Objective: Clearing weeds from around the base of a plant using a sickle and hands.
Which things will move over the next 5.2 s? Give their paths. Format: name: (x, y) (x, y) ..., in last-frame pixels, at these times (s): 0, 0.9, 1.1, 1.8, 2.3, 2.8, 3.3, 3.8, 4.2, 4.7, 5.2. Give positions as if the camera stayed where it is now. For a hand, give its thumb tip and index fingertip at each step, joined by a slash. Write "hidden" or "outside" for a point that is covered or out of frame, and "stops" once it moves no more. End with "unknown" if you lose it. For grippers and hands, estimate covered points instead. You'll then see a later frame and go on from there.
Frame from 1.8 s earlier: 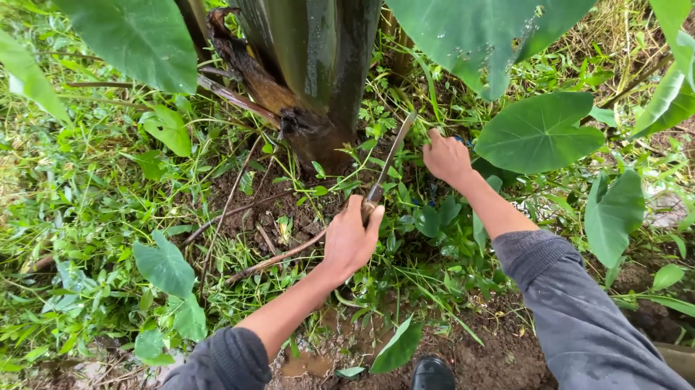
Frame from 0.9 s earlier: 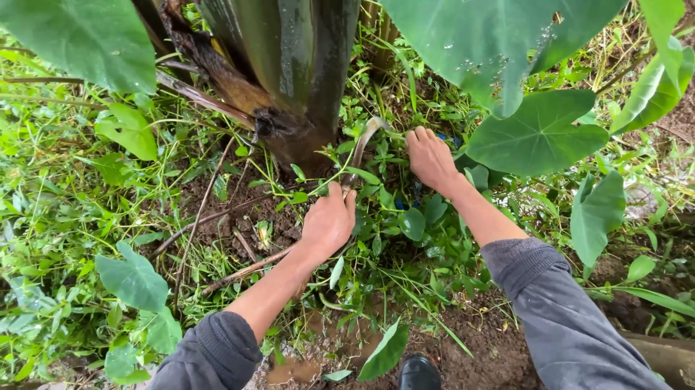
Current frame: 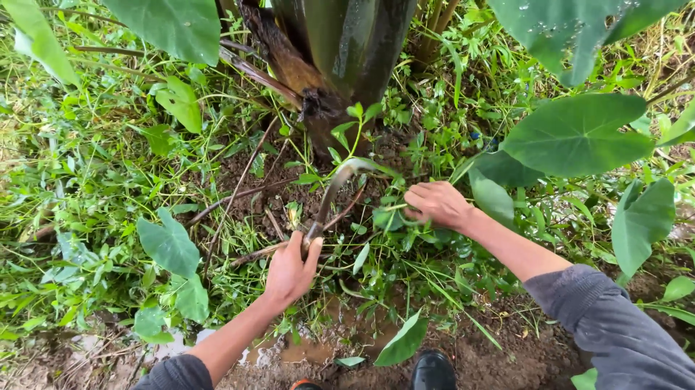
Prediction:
sickle with wooden handle: (313, 233) (305, 237) (306, 236) (311, 231) (311, 230) (313, 231) (311, 254) (351, 258) (312, 249) (315, 255) (323, 238)
bunch of leafy green weeds: (421, 213) (408, 194) (418, 191) (426, 143) (411, 125) (428, 132) (395, 197) (369, 347) (407, 207) (397, 167) (406, 162)
left hand: (324, 246)/(313, 256) (314, 250)/(304, 265) (316, 249)/(304, 256) (321, 242)/(311, 254) (327, 245)/(311, 258) (325, 242)/(312, 258) (322, 265)/(309, 264) (358, 266)/(349, 269) (325, 262)/(312, 273) (330, 267)/(317, 282) (337, 249)/(325, 263)
right hand: (405, 207)/(416, 205) (395, 192)/(408, 189) (411, 189)/(422, 187) (426, 150)/(431, 142) (411, 129)/(404, 129) (435, 138)/(421, 127) (383, 201)/(381, 220) (366, 346)/(376, 361) (396, 204)/(388, 193) (379, 171)/(375, 166) (405, 164)/(400, 165)

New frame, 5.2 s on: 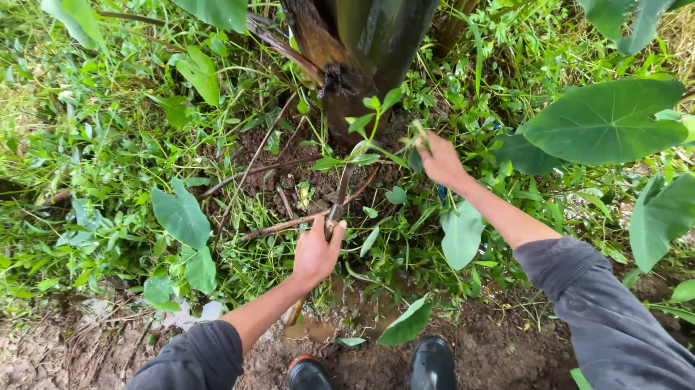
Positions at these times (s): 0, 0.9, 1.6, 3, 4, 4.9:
sickle with wooden handle: (333, 216) (335, 221) (295, 259) (310, 235) (286, 228) (280, 219)
bunch of leafy green weeds: (420, 146) (440, 122) (380, 194) (370, 151) (430, 128) (346, 184)
left hand: (346, 227)/(334, 241) (349, 237)/(334, 247) (308, 272)/(290, 283) (321, 250)/(314, 269) (301, 243)/(292, 260) (294, 232)/(287, 249)
right hand: (419, 147)/(414, 148) (432, 117)/(427, 129) (347, 202)/(328, 195) (376, 153)/(367, 152) (414, 105)/(416, 132) (352, 195)/(352, 191)

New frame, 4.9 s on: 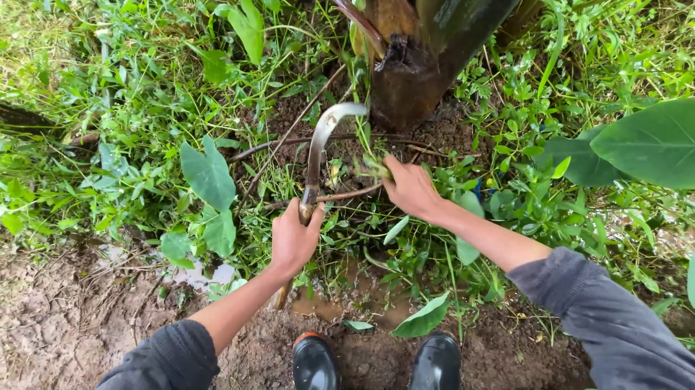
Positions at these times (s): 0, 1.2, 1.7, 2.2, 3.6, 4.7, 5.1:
sickle with wooden handle: (309, 196) (312, 204) (314, 203) (354, 199) (345, 193) (362, 198) (352, 178)
bunch of leafy green weeds: (380, 169) (431, 178) (472, 152) (404, 179) (388, 182) (409, 172) (389, 172)
left hand: (321, 211)/(313, 227) (327, 221)/(314, 235) (325, 219)/(315, 235) (381, 208)/(378, 223) (368, 206)/(362, 224) (397, 210)/(385, 211) (383, 197)/(375, 203)
right hand: (385, 182)/(385, 177) (428, 183)/(433, 184) (459, 148)/(453, 131) (420, 129)/(401, 159) (396, 173)/(385, 154) (403, 149)/(407, 156) (396, 149)/(370, 175)

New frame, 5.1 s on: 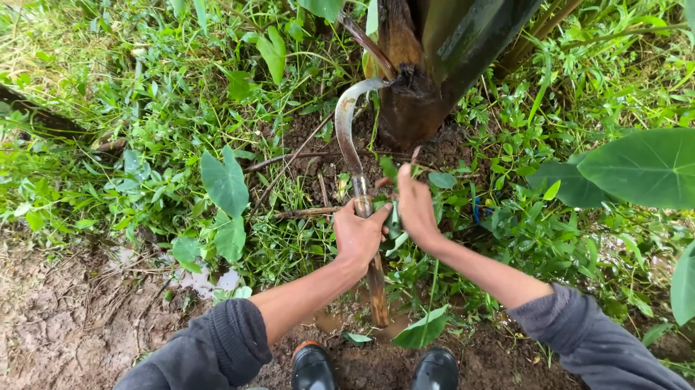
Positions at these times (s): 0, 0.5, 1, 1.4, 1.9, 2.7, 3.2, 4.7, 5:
sickle with wooden handle: (361, 191) (350, 191) (356, 191) (340, 196) (323, 211) (334, 220) (339, 242) stops
bunch of leafy green weeds: (395, 186) (413, 173) (390, 186) (433, 162) (400, 181) (439, 176) (448, 210) (450, 183) (467, 170)
left hand: (388, 210)/(380, 215) (377, 208)/(372, 203) (385, 212)/(376, 211) (364, 209)/(362, 207) (339, 220)/(339, 222) (348, 234)/(345, 237) (349, 259)/(344, 264) (348, 266)/(345, 268) (351, 267)/(347, 268)
right hand: (402, 166)/(377, 189) (408, 173)/(405, 178) (392, 184)/(379, 192) (421, 165)/(414, 160) (397, 196)/(392, 181) (435, 183)/(439, 181) (447, 215)/(448, 210) (441, 191)/(438, 190) (454, 172)/(450, 180)

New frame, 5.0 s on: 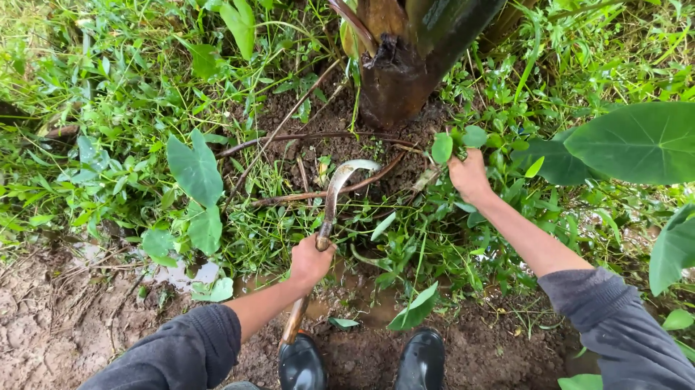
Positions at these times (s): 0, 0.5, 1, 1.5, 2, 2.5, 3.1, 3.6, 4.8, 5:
sickle with wooden handle: (326, 230) (326, 231) (308, 231) (316, 231) (309, 229) (308, 232) (318, 233) (342, 243) (303, 226) (309, 224)
bunch of leafy green weeds: (454, 149) (435, 149) (373, 161) (454, 132) (374, 171) (387, 164) (443, 138) (441, 128) (441, 191) (447, 188)
left hand: (337, 252)/(333, 254) (337, 253)/(333, 255) (317, 245)/(315, 253) (326, 245)/(320, 254) (322, 241)/(316, 253) (318, 243)/(312, 255) (331, 247)/(320, 258) (350, 253)/(333, 252) (299, 234)/(292, 226) (305, 232)/(300, 224)
right hand: (441, 151)/(437, 161) (428, 163)/(420, 156) (371, 169)/(371, 153) (451, 133)/(448, 127) (364, 177)/(379, 172) (378, 176)/(386, 173) (431, 137)/(438, 136) (437, 126)/(443, 130) (429, 205)/(439, 192) (442, 198)/(445, 185)

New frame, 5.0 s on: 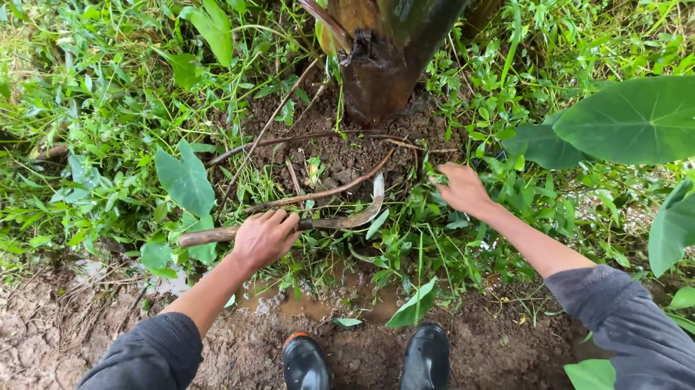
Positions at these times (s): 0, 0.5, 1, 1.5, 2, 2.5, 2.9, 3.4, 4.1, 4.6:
sickle with wooden handle: (301, 224) (304, 224) (303, 225) (311, 226) (319, 228) (322, 227) (352, 227) (358, 215) (346, 225) (348, 228)
bunch of leafy green weeds: (439, 178) (459, 140) (435, 157) (477, 175) (434, 170) (460, 176) (441, 190) (461, 182) (484, 177) (504, 165)
left hand: (297, 232)/(291, 224) (300, 232)/(291, 226) (298, 233)/(291, 227) (306, 234)/(301, 224) (313, 236)/(310, 224) (316, 234)/(313, 223) (356, 234)/(344, 218) (360, 222)/(348, 208) (346, 228)/(334, 219) (348, 236)/(334, 222)
right hand: (434, 188)/(436, 175) (450, 150)/(455, 146) (431, 167)/(433, 158) (464, 189)/(477, 172) (432, 181)/(437, 169) (471, 192)/(470, 176) (427, 173)/(447, 187) (458, 197)/(457, 189) (480, 192)/(486, 183) (499, 174)/(508, 160)

